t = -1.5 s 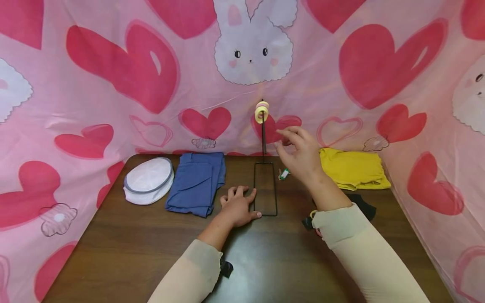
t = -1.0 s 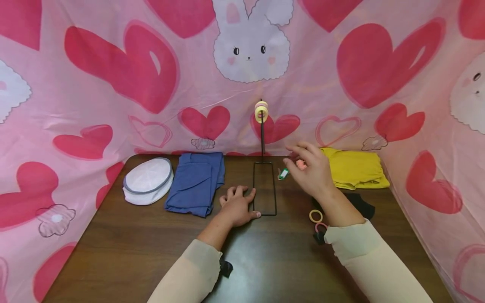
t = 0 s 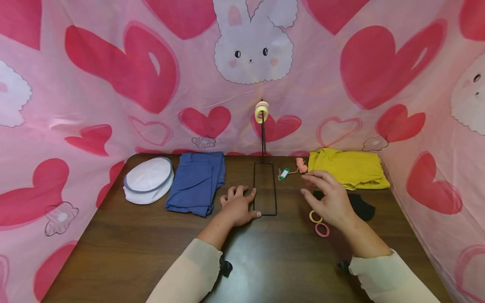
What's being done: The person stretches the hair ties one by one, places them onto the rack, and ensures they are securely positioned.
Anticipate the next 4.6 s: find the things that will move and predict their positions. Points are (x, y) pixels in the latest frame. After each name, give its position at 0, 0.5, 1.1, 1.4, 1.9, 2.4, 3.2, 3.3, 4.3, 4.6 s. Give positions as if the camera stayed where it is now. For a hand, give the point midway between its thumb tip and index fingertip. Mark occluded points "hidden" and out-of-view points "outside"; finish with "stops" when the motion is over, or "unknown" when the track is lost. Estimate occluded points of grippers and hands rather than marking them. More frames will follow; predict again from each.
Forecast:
yellow hair tie: (315, 216) (315, 216) (315, 216) (315, 216) (315, 216) (308, 211) (290, 195) (288, 193) (271, 177) (268, 172)
right hand: (304, 186) (310, 201) (318, 211) (317, 215) (316, 214) (309, 211) (293, 197) (291, 196) (272, 180) (271, 173)

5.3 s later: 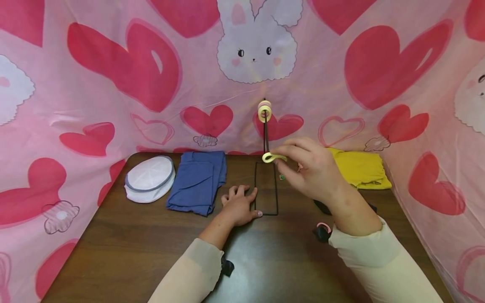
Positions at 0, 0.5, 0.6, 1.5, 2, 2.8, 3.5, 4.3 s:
yellow hair tie: (271, 157) (272, 148) (272, 146) (268, 122) (269, 117) (264, 114) stops
right hand: (273, 158) (274, 148) (274, 146) (271, 122) (270, 114) (274, 131) (283, 149) (296, 175)

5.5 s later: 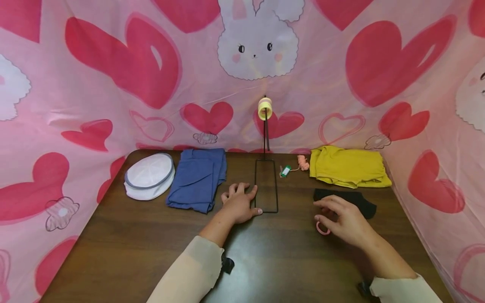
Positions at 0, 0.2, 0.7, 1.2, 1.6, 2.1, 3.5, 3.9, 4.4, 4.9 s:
pink hair tie: (323, 227) (323, 227) (323, 227) (324, 227) (321, 222) (313, 214) (287, 189) (281, 176) (274, 161) (272, 150)
right hand: (317, 214) (319, 219) (323, 229) (325, 230) (322, 224) (315, 217) (289, 193) (284, 179) (278, 163) (274, 152)

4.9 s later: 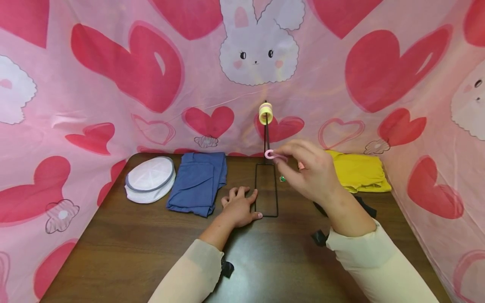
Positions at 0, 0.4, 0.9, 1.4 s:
pink hair tie: (273, 155) (272, 148) (270, 131) (270, 120)
right hand: (275, 157) (274, 149) (273, 134) (271, 120)

